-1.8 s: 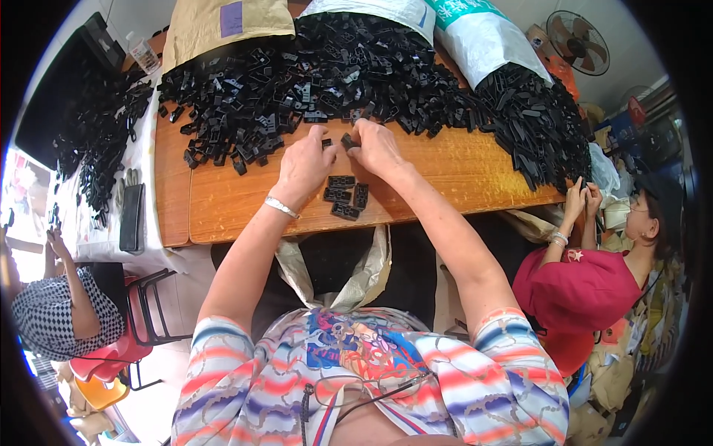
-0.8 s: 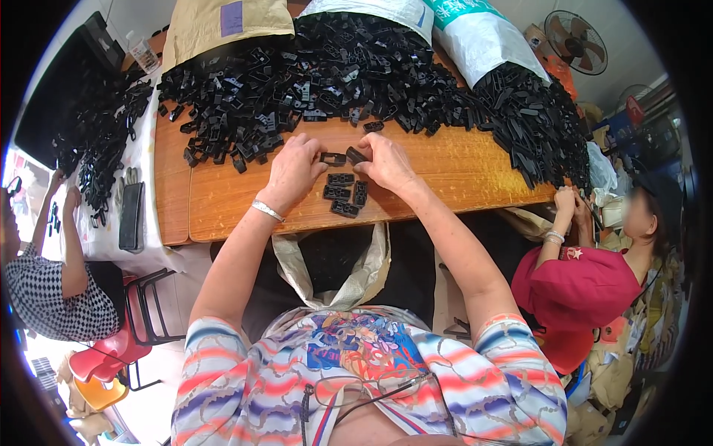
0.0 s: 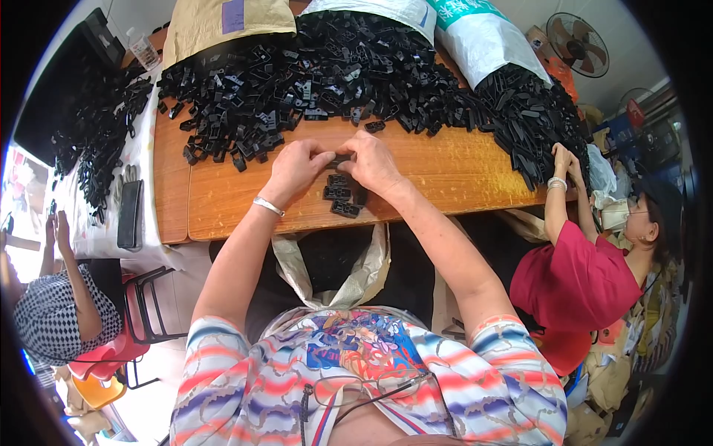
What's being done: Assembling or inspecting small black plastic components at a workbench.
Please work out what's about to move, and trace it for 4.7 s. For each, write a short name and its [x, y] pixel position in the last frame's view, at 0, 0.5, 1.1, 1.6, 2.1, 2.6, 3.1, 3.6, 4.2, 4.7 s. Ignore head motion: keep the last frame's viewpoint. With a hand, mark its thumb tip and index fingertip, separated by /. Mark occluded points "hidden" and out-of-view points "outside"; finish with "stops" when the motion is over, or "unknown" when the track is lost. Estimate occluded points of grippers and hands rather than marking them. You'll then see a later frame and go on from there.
black plastic housing: [336, 162] [339, 203] stops
black plastic housing: hidden hidden [338, 149] [333, 151] [327, 153] [339, 182] [342, 190] stops
black plastic insert: hidden [375, 124] [369, 143] [360, 149] [335, 152] hidden hidden hidden hidden hidden
black plastic housing: hidden hidden hidden hidden hidden hidden [278, 139] [320, 148] [337, 162] [331, 162]
black plastic insert: hidden hidden hidden hidden hidden hidden [358, 119] [347, 144] [355, 158] [359, 161]
left hand: [331, 159]/[321, 158] [316, 130]/[312, 120] [328, 146]/[320, 144] [323, 152]/[321, 142] [322, 159]/[317, 149] [321, 163]/[314, 159] [276, 146]/[275, 136] [326, 160]/[317, 141] [326, 159]/[336, 149] [323, 171]/[321, 156]
right hand: [341, 166]/[340, 151] [366, 146]/[362, 136] [361, 146]/[373, 137] [368, 152]/[363, 143] [341, 155]/[337, 146] [348, 172]/[347, 162] [364, 123]/[357, 112] [365, 146]/[352, 144] [365, 161]/[361, 150] [361, 166]/[360, 155]

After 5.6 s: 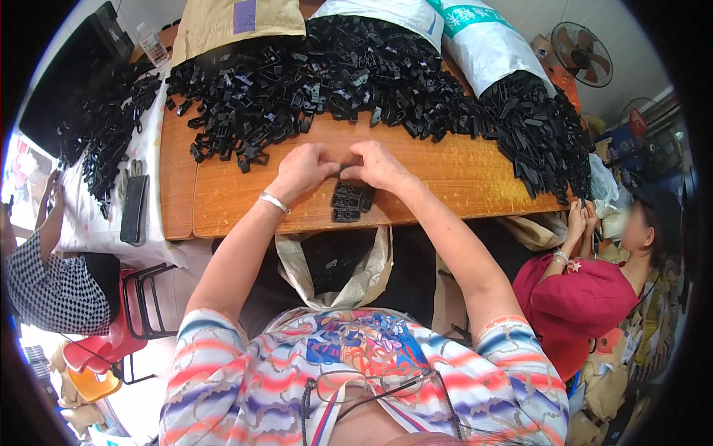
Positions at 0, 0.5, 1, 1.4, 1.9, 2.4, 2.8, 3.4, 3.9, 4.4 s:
black plastic housing: hidden hidden hidden [321, 152] [316, 160] [323, 162] [329, 179] stops
black plastic insert: hidden [352, 113] [353, 136] [351, 152] [328, 152] [329, 159] hidden hidden hidden hidden
black plastic insert: hidden hidden hidden hidden hidden hidden hidden [341, 127] [347, 153] [331, 151]
left hand: [336, 169]/[327, 166] [297, 126]/[287, 120] [303, 138]/[305, 130] [319, 162]/[316, 151] [312, 166]/[308, 150] [318, 162]/[312, 158] [321, 170]/[313, 163] [313, 143]/[311, 145] [312, 158]/[311, 147] [316, 163]/[314, 150]
right hand: [345, 174]/[349, 164] [346, 121]/[355, 112] [354, 144]/[357, 130] [351, 159]/[356, 146] [334, 159]/[334, 147] [330, 165]/[327, 155] [336, 162]/[337, 152] [340, 137]/[347, 123] [355, 146]/[348, 138] [336, 155]/[334, 144]

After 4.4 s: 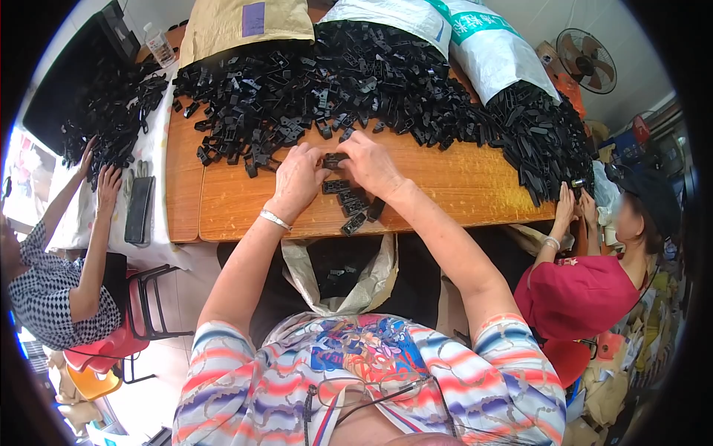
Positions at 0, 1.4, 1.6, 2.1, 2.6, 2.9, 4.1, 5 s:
black plastic housing: [351, 196] [351, 196] [351, 196] [351, 196] [351, 196] [351, 196] [330, 216] hidden
black plastic housing: [335, 186] [335, 186] [335, 186] [335, 186] [335, 186] [335, 186] [340, 203] hidden
black plastic housing: [330, 163] [336, 175] [336, 175] [336, 175] [336, 175] [336, 175] [342, 196] hidden
black plastic housing: hidden [335, 141] [340, 143] [333, 143] [333, 150] [327, 152] [344, 189] hidden
left hand: [323, 169]/[322, 156] [321, 142]/[328, 134] [325, 149]/[337, 136] [324, 148]/[332, 132] [328, 152]/[329, 140] [325, 161]/[323, 148] [332, 187]/[332, 182] [290, 169]/[284, 143]
right hand: [344, 161]/[342, 151] [352, 147]/[354, 142] [355, 152]/[356, 146] [362, 157]/[362, 149] [351, 155]/[351, 141] [338, 154]/[336, 143] [358, 185]/[353, 180] [351, 234]/[350, 231]

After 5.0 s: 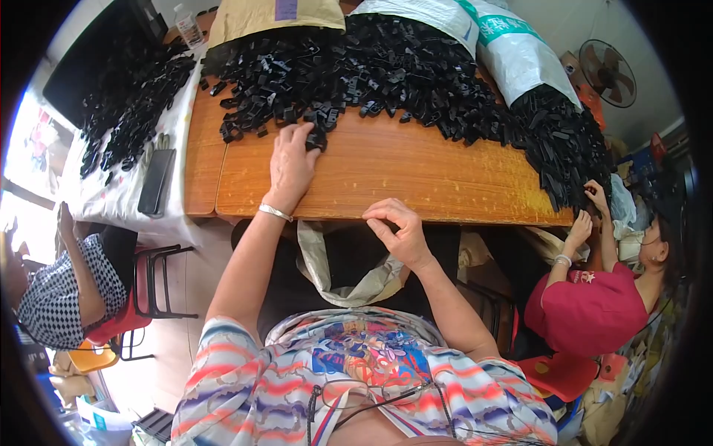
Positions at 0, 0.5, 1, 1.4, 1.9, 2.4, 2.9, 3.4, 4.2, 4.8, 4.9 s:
black plastic housing: [315, 140] [389, 168] [385, 165] [364, 159] [361, 168] [365, 176] [365, 186] hidden hidden hidden hidden
black plastic insert: hidden [406, 120] [405, 140] [413, 154] [379, 165] [374, 176] hidden hidden hidden hidden hidden
black plastic housing: hidden [316, 154] [317, 154] [317, 154] [317, 154] [317, 154] [317, 154] [317, 154] [310, 146] [354, 165] [353, 168]
black plastic insert: hidden hidden hidden hidden hidden hidden hidden hidden [419, 150] [369, 169] [368, 173]
left hand: [314, 152]/[310, 125] [362, 164]/[372, 145] [383, 174]/[384, 158] [367, 167]/[361, 147] [359, 174]/[359, 159] [364, 185]/[365, 169] [371, 194]/[369, 177] [356, 228]/[349, 212] [314, 154]/[308, 142] [355, 178]/[354, 157] [355, 180]/[354, 159]
right hand: [372, 220]/[370, 217] [413, 125]/[407, 115] [406, 143]/[411, 135] [421, 156]/[426, 149] [381, 173]/[383, 158] [373, 189]/[375, 172] [369, 197]/[377, 182] [437, 146]/[440, 142] [420, 154]/[422, 143] [367, 179]/[372, 163] [365, 183]/[371, 167]

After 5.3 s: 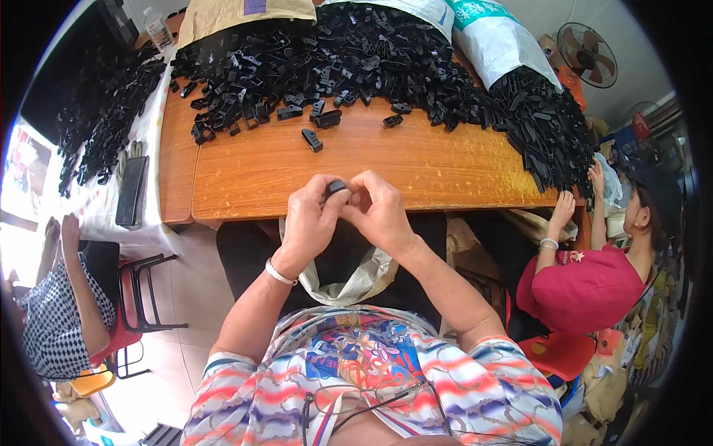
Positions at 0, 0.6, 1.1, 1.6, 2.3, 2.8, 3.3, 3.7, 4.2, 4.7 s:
black plastic housing: [312, 139] [316, 143] [305, 148] [327, 149] [339, 155] [338, 164] hidden hidden hidden hidden
black plastic insert: [392, 120] [393, 124] [391, 144] [342, 150] [348, 151] hidden hidden hidden hidden hidden
black plastic insert: hidden hidden [401, 107] [401, 107] [401, 107] [401, 107] [401, 107] [389, 114] [374, 124] [354, 136]
left hand: [345, 194]/[341, 186] [304, 145]/[316, 128] [302, 151]/[294, 142] [328, 151]/[325, 142] [337, 157]/[338, 144] [345, 167]/[343, 155] [335, 172]/[330, 150] [327, 124]/[319, 110] [329, 140]/[323, 123] [336, 140]/[332, 125]
right hand: [340, 206]/[354, 191] [399, 125]/[393, 115] [399, 140]/[392, 134] [348, 157]/[353, 144] [351, 161]/[356, 146] [345, 178]/[355, 166] [399, 134]/[401, 127] [391, 110]/[404, 109] [375, 131]/[378, 118] [354, 145]/[353, 127]

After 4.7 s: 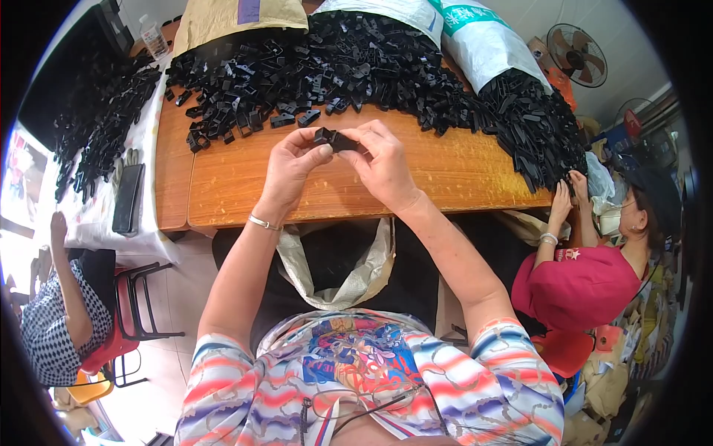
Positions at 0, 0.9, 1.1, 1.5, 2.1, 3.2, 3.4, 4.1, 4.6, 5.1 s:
black plastic housing: [324, 137] [328, 172] [331, 208] hidden hidden hidden hidden hidden hidden hidden
black plastic housing: hidden [323, 136] [323, 136] [324, 137] [323, 139] [333, 145] [331, 143] [326, 161] hidden hidden
black plastic insert: hidden hidden hidden [344, 105] [352, 123] [343, 138] [341, 141] hidden hidden hidden
black plastic housing: hidden hidden hidden hidden [301, 119] [301, 119] [301, 119] [301, 119] [301, 119] [314, 129]
black plastic insert: hidden hidden hidden hidden [324, 113] [324, 113] [324, 113] [324, 113] [323, 113] [337, 131]
left hand: [327, 147]/[323, 132] [335, 172]/[334, 166] [335, 213]/[331, 198] [321, 149]/[317, 133] [326, 148]/[312, 138] [328, 147]/[332, 140] [326, 147]/[329, 140] [332, 158]/[332, 156] [306, 157]/[300, 141] [303, 128]/[304, 118]
right hand: [345, 152]/[344, 134] [337, 187]/[342, 173] [354, 181]/[355, 174] [346, 108]/[345, 100] [347, 130]/[355, 115] [342, 148]/[345, 132] [342, 151]/[345, 136] [332, 178]/[340, 160] [333, 124]/[329, 114] [339, 131]/[337, 125]

